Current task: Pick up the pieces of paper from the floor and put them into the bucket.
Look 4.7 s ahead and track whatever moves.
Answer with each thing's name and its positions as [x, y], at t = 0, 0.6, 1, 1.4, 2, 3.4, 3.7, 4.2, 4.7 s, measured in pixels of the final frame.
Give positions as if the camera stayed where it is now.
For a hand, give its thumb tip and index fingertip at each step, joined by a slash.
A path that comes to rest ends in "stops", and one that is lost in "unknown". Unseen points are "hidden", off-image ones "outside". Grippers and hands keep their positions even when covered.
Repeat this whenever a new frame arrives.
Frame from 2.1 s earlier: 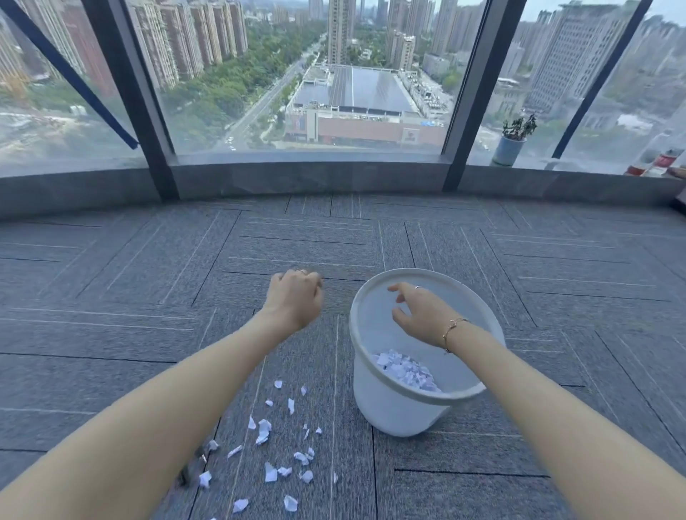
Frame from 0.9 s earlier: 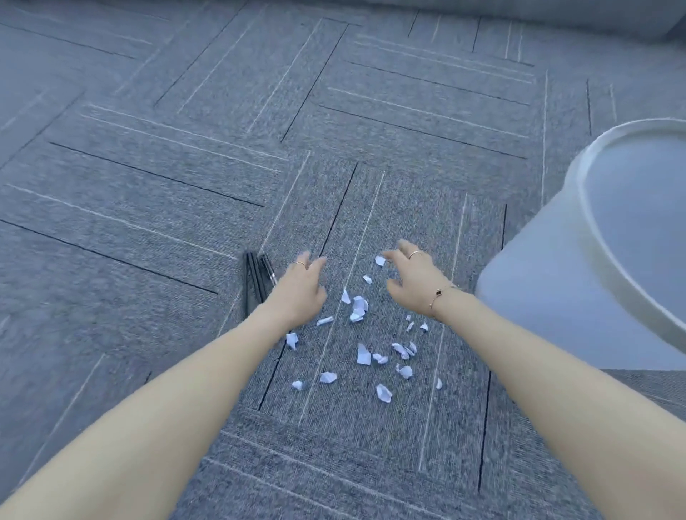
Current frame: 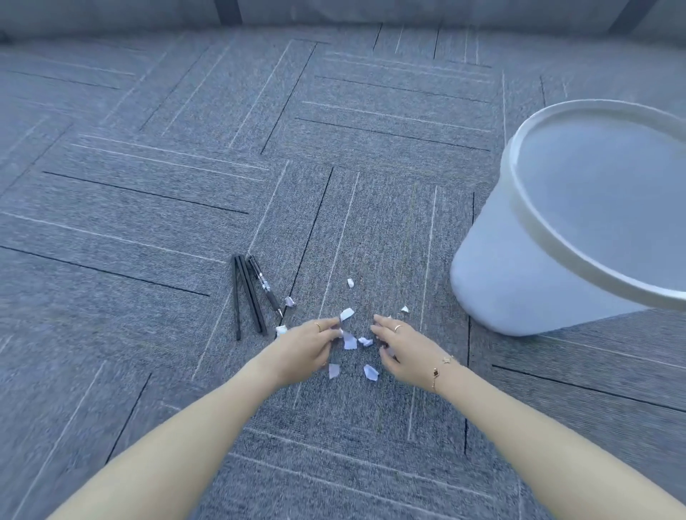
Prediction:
white paper scraps: [354, 341] [349, 352] [348, 355] [350, 356] [353, 355] [368, 323] [364, 338] [358, 326] [358, 308]
left hand: [332, 339]/[346, 324] [282, 317]/[307, 287] [279, 335]/[292, 327] [308, 379]/[290, 323] [294, 351]/[293, 348] [360, 314]/[362, 285] [359, 383]/[356, 323] [354, 333]/[348, 320] [353, 300]/[341, 308]
right hand: [381, 347]/[371, 321] [384, 351]/[381, 325] [403, 347]/[396, 320] [412, 352]/[406, 319] [413, 355]/[408, 325] [379, 326]/[380, 303] [372, 362]/[372, 327] [359, 326]/[367, 293] [369, 295]/[370, 296]

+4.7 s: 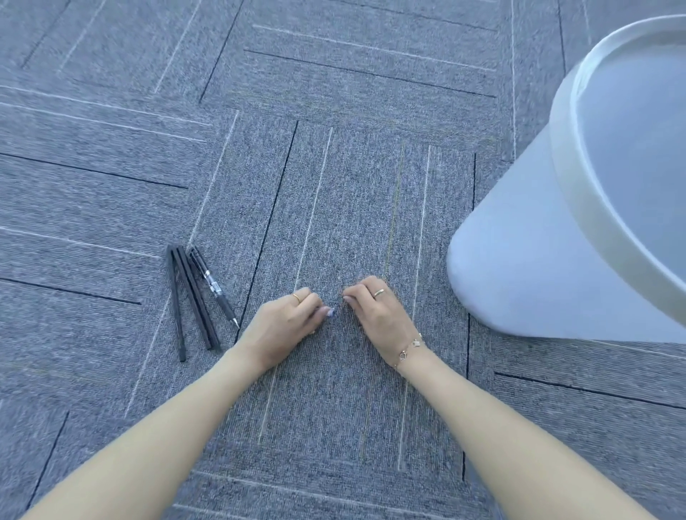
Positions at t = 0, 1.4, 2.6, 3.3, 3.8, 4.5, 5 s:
white paper scraps: [334, 310] [371, 317] [384, 313] [376, 316] hidden hidden hidden
left hand: [329, 305]/[314, 311] [302, 314]/[314, 294] [390, 301]/[356, 293] [321, 272]/[311, 289] [318, 316]/[325, 308] [300, 299]/[293, 311] unknown
right hand: [348, 294]/[349, 293] [372, 333]/[403, 326] [403, 309]/[413, 326] [364, 322]/[393, 318] [357, 317]/[386, 318] [388, 291]/[397, 305] unknown

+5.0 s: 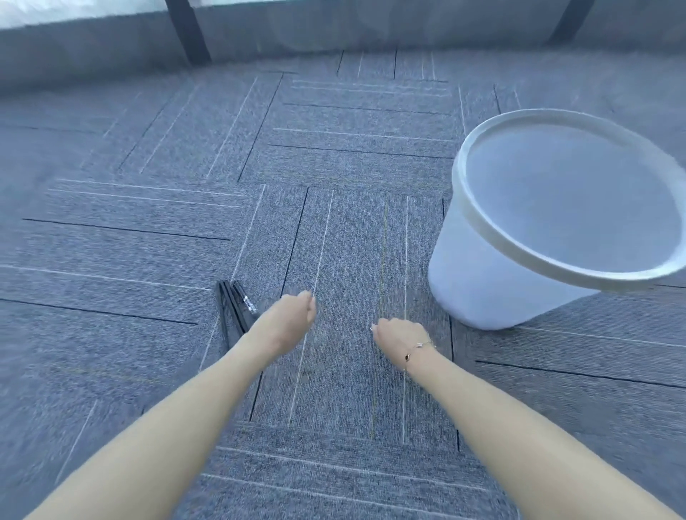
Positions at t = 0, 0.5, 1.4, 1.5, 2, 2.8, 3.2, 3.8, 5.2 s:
white paper scraps: hidden hidden hidden hidden hidden [404, 217] [468, 216] [555, 215] [547, 237]

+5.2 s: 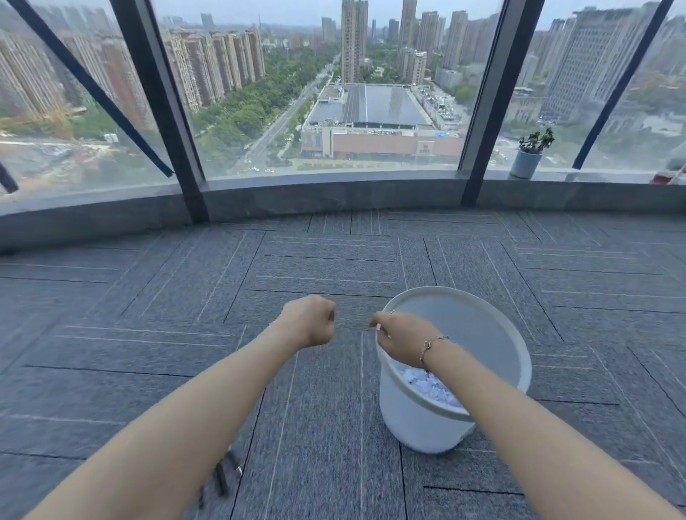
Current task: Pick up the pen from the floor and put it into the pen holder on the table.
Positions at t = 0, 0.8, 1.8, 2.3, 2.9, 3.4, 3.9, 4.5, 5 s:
pair of black pencils: [202, 493] [202, 493] [192, 467] [205, 460] [171, 489] [170, 489] [216, 417] [62, 174] hidden
bunch of black pens: [228, 470] [228, 470] [241, 431] [239, 448] [209, 452] [240, 434] [273, 386] [124, 73] hidden
left hand: [326, 318]/[332, 318] [178, 455]/[178, 463] [198, 446]/[194, 455] [214, 445]/[207, 457] [180, 465]/[174, 480] [178, 471]/[174, 481] [227, 405]/[221, 408] [91, 163]/[79, 187] unknown
right hand: [383, 325]/[370, 320] [272, 426]/[271, 431] [241, 439]/[249, 433] [239, 454]/[243, 452] [204, 467]/[215, 444] [250, 446]/[251, 436] [277, 396]/[283, 399] [162, 159]/[177, 128] unknown

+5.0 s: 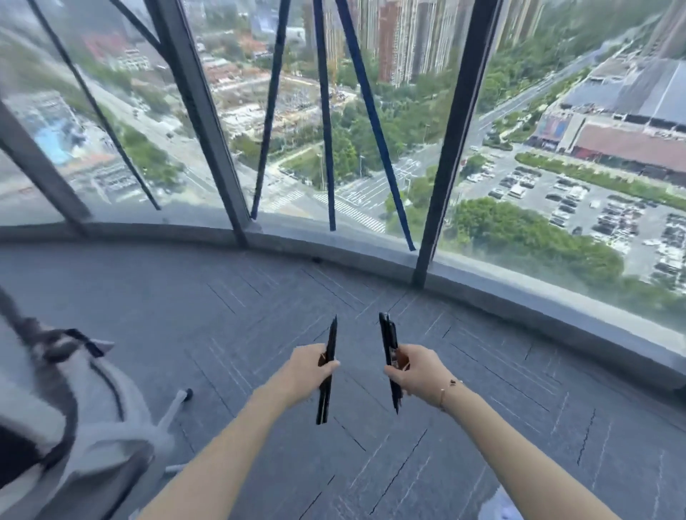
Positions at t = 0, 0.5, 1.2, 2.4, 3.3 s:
pair of black pencils: [327, 370] outside hidden hidden hidden
bunch of black pens: [391, 360] [156, 519] hidden hidden hidden
left hand: [336, 361]/[324, 372] outside unknown
right hand: [386, 368]/[395, 371] outside unknown

